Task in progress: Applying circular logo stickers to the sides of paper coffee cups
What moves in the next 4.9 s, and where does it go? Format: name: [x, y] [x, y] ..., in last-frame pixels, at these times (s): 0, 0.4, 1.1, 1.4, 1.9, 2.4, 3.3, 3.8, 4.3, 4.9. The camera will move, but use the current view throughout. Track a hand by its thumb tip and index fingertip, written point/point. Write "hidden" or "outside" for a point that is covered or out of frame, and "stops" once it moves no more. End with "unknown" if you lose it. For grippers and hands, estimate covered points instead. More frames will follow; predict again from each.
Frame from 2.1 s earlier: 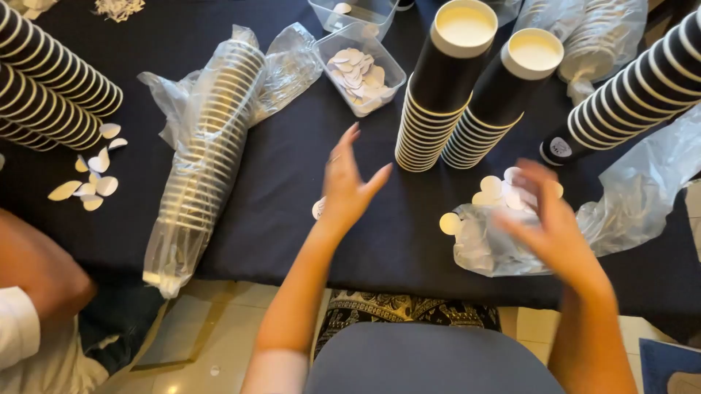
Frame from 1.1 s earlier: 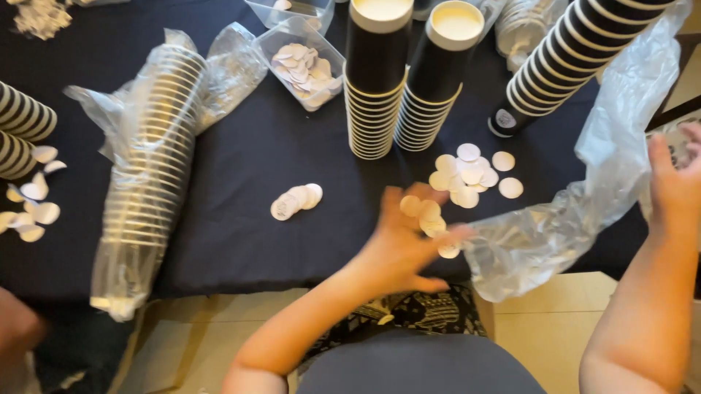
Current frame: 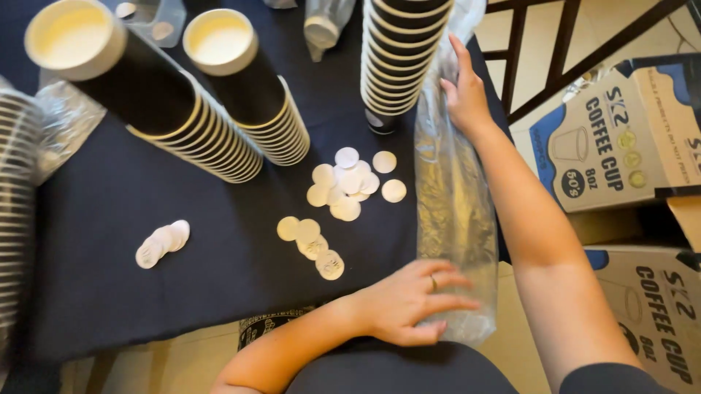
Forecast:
long empty clear plastic sleeve: [451, 181] [454, 180] [411, 222] stops
small bunch of round logo stickers: [311, 244] [311, 244] [311, 244] [311, 244] [300, 242] [316, 244] [290, 241] [322, 243] [328, 269] [276, 263]
left hand: [441, 328]/[477, 308] [471, 292]/[475, 231] [239, 266]/[249, 254] [191, 249]/[166, 220] [176, 251]/[156, 226] [312, 232]/[302, 213] [265, 231]/[266, 228] [290, 248]/[286, 238] [275, 237]/[278, 251] [250, 253]/[254, 259]
right hand: [446, 82]/[451, 34] [477, 70]/[520, 28] [408, 210]/[410, 185] [354, 268]/[344, 227] [318, 272]/[300, 245] [316, 259]/[328, 234] [303, 250]/[305, 227] [328, 244]/[328, 217] [339, 275]/[338, 256] [291, 260]/[297, 246]

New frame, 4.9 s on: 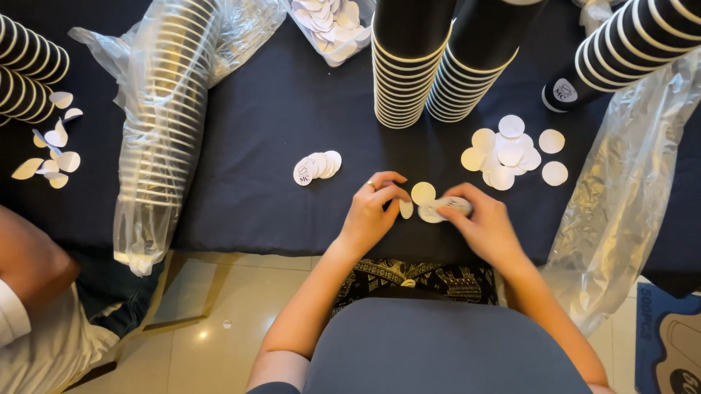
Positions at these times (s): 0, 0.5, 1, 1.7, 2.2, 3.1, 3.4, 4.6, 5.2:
small bunch of round logo stickers: [444, 207] [408, 206] [382, 189] [373, 180] stops
pile of white round sticker backings: [506, 152] [506, 152] [506, 152] [514, 153] [535, 155] stops
round white MC logo sticker: hidden hidden hidden hidden [403, 185] [417, 194] [423, 196] stops
left hand: [396, 195]/[404, 201] [393, 194]/[406, 179] [389, 187]/[389, 167] [379, 179]/[373, 167] [402, 180]/[404, 170] [419, 199]/[417, 189] [431, 205]/[426, 191] [429, 210]/[420, 188] [433, 211]/[423, 189]
right hand: [438, 211]/[445, 198] [401, 213]/[409, 186] [427, 203]/[419, 191] [457, 206]/[474, 165] [427, 205]/[421, 196] [425, 214]/[426, 202] [433, 205]/[432, 201] [440, 210]/[437, 204] [440, 211]/[437, 206]

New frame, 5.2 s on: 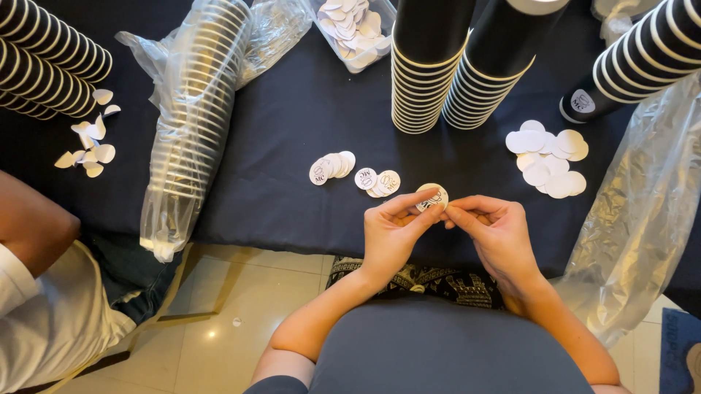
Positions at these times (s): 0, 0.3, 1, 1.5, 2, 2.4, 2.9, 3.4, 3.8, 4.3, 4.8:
round white MC logo sticker: [432, 198] [434, 198] [434, 198] [433, 196] [429, 194] [429, 195] [443, 204] [427, 192] [442, 207] [457, 224] [502, 98]
white round backing paper: hidden hidden hidden hidden hidden hidden hidden [480, 188] [533, 160] hidden hidden
left hand: [441, 209]/[432, 188] [445, 209]/[437, 188] [445, 204]/[437, 185] [444, 205]/[437, 183] [440, 203]/[432, 181] [442, 203]/[433, 182] [448, 210]/[447, 192] [414, 190]/[419, 193] [433, 217]/[424, 198] [449, 230]/[445, 209] [451, 76]/outside
right hand: [449, 210]/[446, 205] [450, 210]/[449, 205] [448, 216]/[449, 209] [447, 214]/[446, 208] [444, 210]/[442, 208] [443, 209]/[442, 208] [449, 208]/[448, 204] [500, 195]/[496, 194] [521, 170]/[525, 178] [459, 218]/[463, 214] [514, 105]/[543, 93]

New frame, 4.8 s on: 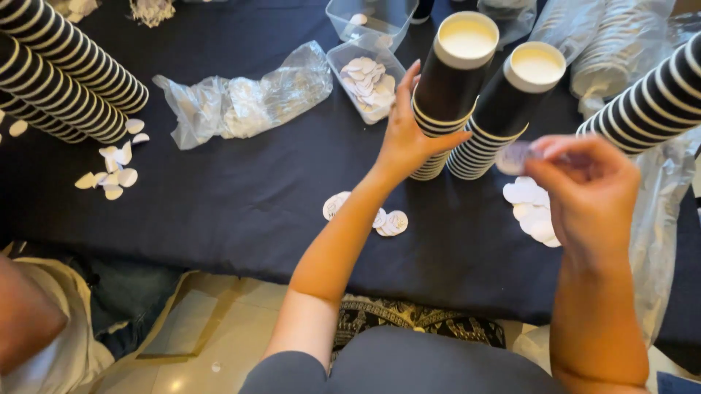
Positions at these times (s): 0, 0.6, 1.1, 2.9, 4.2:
round white MC logo sticker: [514, 158] outside outside [651, 260] hidden
black paper coffee cup: [453, 69] [450, 55] [446, 39] [503, 185] [500, 165]
left hand: [467, 137]/[415, 62] [460, 130]/[426, 78] [457, 127]/[427, 68] [480, 176]/[498, 156] [476, 151]/[477, 109]
right hand: [524, 164]/[548, 156] [405, 80]/outside [424, 47]/outside [652, 250]/[642, 249] unknown

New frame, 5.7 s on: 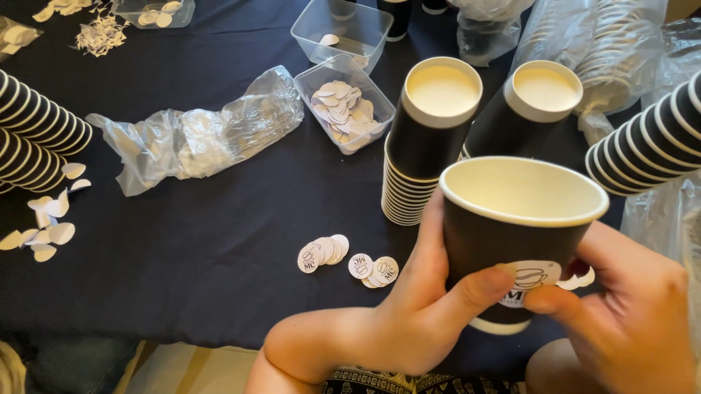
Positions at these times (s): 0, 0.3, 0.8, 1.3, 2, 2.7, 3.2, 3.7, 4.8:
round white MC logo sticker: [528, 283] [503, 277] [477, 269] [459, 264] [459, 264] [459, 264] hidden hidden hidden
black paper coffee cup: [515, 243] [559, 275] [472, 224] [478, 249] stops
black paper coffee cup: [433, 118] [433, 118] [433, 118] [433, 118] [445, 116] [504, 322] [454, 309] [444, 332] [444, 332]
round white MC logo sticker: [360, 266] [360, 266] [360, 266] [360, 266] [360, 266] [358, 266] [391, 308] [441, 365] [448, 393]
left hand: [502, 271]/[483, 171] [495, 348]/[490, 183] [445, 191]/[388, 109] [448, 183]/[414, 123] [442, 193]/[429, 142] [366, 271]/[363, 255] [395, 297]/[401, 289] [453, 384]/[456, 351] outside/[465, 371]
right hand: [535, 297]/[546, 242] [553, 336]/[609, 200] [454, 259]/[484, 172] [471, 262]/[568, 198] [434, 117]/[460, 80] [554, 372]/[480, 306] [433, 342]/[488, 290] [478, 371]/[473, 362] outside

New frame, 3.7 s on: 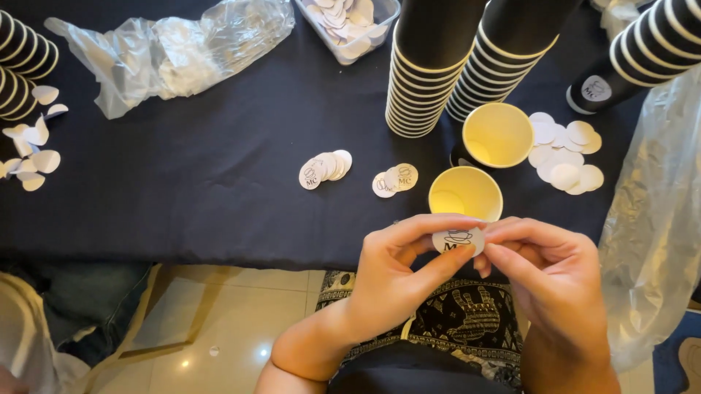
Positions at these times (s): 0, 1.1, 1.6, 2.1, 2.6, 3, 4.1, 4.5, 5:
round white MC logo sticker: [458, 240] [465, 261] [465, 263] [467, 263] [465, 265] [464, 264] [468, 258] [470, 249] [459, 253]
left hand: [470, 252]/[474, 223] [477, 278]/[483, 240] [477, 281]/[485, 243] [479, 283]/[487, 245] [476, 285]/[488, 247] [476, 283]/[487, 247] [476, 269]/[479, 230] [495, 287]/[468, 265] [445, 252]/[441, 256]
right hand: [492, 252]/[486, 243] [498, 279]/[492, 277] [500, 281]/[494, 274] [502, 283]/[495, 280] [501, 286]/[495, 277] [498, 283]/[493, 280] [497, 274]/[495, 275] [486, 277]/[486, 275] [568, 228]/[563, 232]

